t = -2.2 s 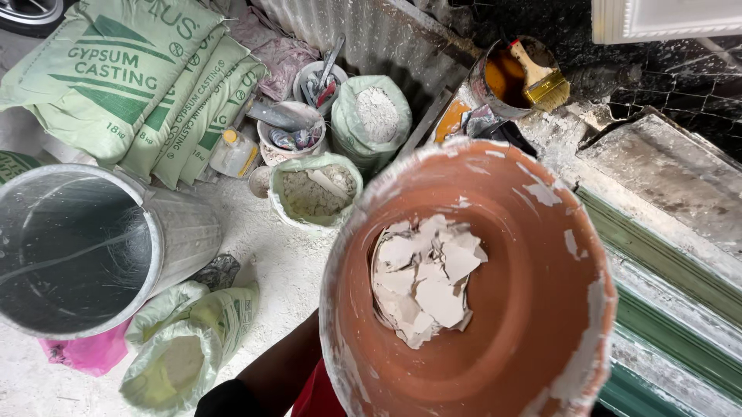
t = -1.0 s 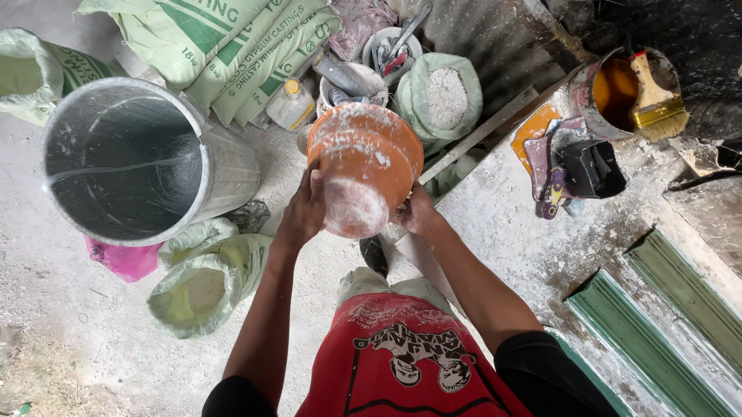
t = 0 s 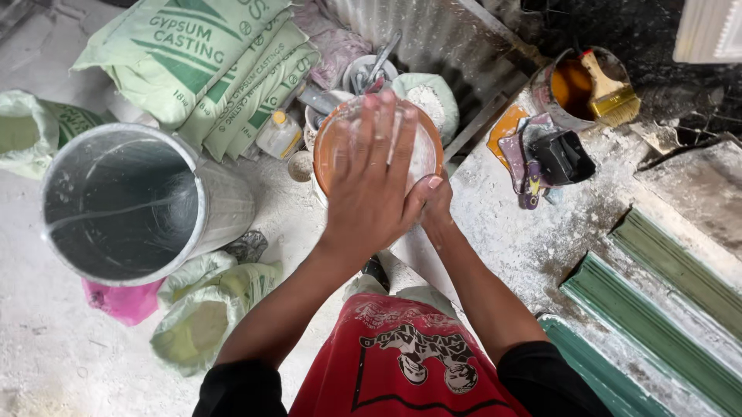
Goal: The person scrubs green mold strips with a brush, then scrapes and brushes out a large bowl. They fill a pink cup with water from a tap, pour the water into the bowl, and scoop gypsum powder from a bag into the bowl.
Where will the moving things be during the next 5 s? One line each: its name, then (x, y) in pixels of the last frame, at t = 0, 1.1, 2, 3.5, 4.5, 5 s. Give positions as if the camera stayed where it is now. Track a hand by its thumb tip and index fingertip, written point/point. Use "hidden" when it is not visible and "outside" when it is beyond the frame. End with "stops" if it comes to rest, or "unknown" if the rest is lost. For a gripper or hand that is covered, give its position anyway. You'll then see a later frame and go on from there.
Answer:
terracotta-colored bowl: (380, 153) (476, 225) (493, 262) (475, 221) (464, 220) (467, 229)
wooden-handled paintbrush: (605, 88) (605, 88) (593, 94) (440, 182) (456, 248) (464, 229)
left hand: (427, 185)/(398, 123) (434, 177)/(439, 168) (624, 86)/(596, 84) (458, 193)/(469, 177) (479, 263)/(479, 250) (461, 245)/(462, 237)
right hand: (445, 156)/(417, 148) (533, 245)/(533, 216) (542, 276)/(541, 251) (509, 266)/(552, 231) (492, 269)/(523, 243) (525, 225)/(529, 203)

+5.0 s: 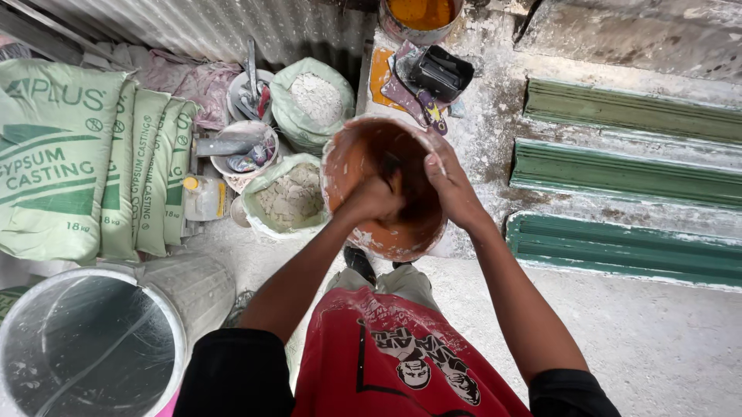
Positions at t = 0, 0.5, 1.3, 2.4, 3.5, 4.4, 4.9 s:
terracotta-colored bowl: (386, 189) (382, 188) (374, 185) (372, 178) (377, 191) (379, 186) (381, 184)
wooden-handled paintbrush: (395, 185) (395, 182) (394, 177) (384, 195) (392, 205) (399, 195) (393, 199)
left hand: (401, 201)/(398, 193) (387, 159)/(386, 154) (384, 170)/(384, 153) (366, 176)/(387, 161) (423, 208)/(411, 203) (421, 206)/(414, 214) (417, 209)/(416, 208)
right hand: (428, 156)/(425, 132) (403, 144)/(397, 127) (372, 137)/(370, 123) (381, 117)/(375, 117) (400, 152)/(391, 134) (405, 145)/(399, 126) (414, 142)/(406, 125)

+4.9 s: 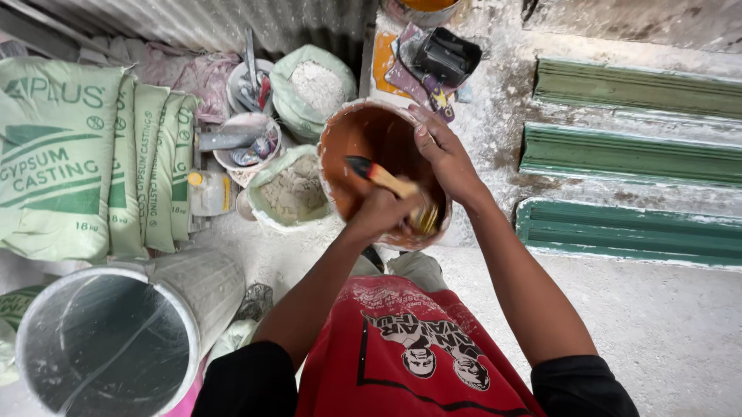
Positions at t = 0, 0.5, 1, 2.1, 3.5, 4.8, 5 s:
terracotta-colored bowl: (385, 174) (441, 168) (477, 179) (484, 223) outside outside outside
wooden-handled paintbrush: (398, 189) (300, 97) outside outside hidden hidden hidden
left hand: (423, 198)/(421, 197) (319, 91)/(310, 86) outside (447, 178)/(443, 158) outside outside outside
right hand: (418, 129)/(410, 111) (490, 189)/(497, 174) (523, 198)/(517, 183) (521, 267)/(520, 249) outside outside outside

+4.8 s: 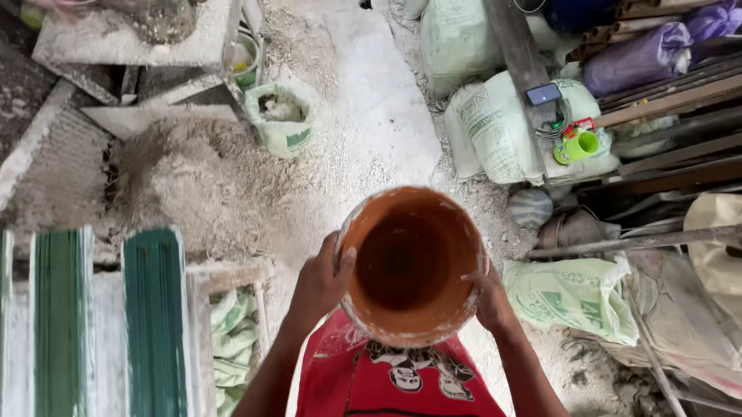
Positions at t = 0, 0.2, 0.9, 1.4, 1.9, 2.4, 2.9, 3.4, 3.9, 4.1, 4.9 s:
terracotta-colored bowl: (410, 265) (417, 174) outside outside outside outside outside outside outside outside outside
left hand: (351, 251)/(341, 233) (364, 146)/(353, 130) outside outside outside outside outside outside outside outside outside
right hand: (468, 278)/(467, 242) (467, 207)/(471, 178) outside outside outside outside outside outside outside outside outside

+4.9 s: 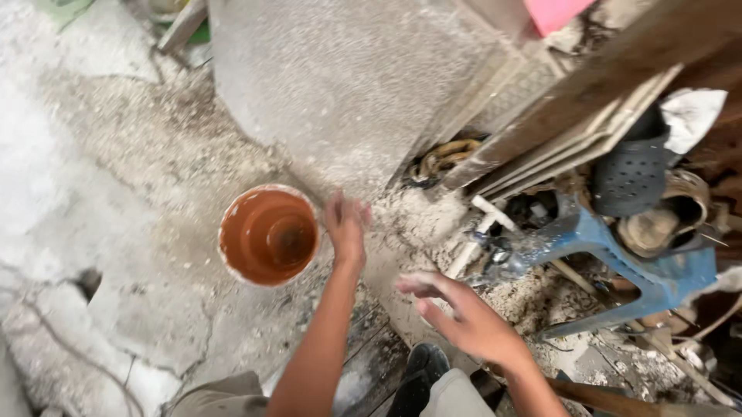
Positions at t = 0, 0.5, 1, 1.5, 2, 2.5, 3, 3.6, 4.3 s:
pink cup with handle: (556, 12) outside (397, 251) (444, 245) (436, 241) (436, 241) (442, 243) stops
left hand: (346, 190)/(338, 179) outside (385, 303)/(385, 284) (423, 288)/(417, 286) (416, 280)/(411, 288) stops
right hand: (420, 304)/(406, 281) (483, 280)/(484, 252) (469, 248)/(485, 229) (484, 235)/(490, 226) (502, 248)/(490, 226) stops

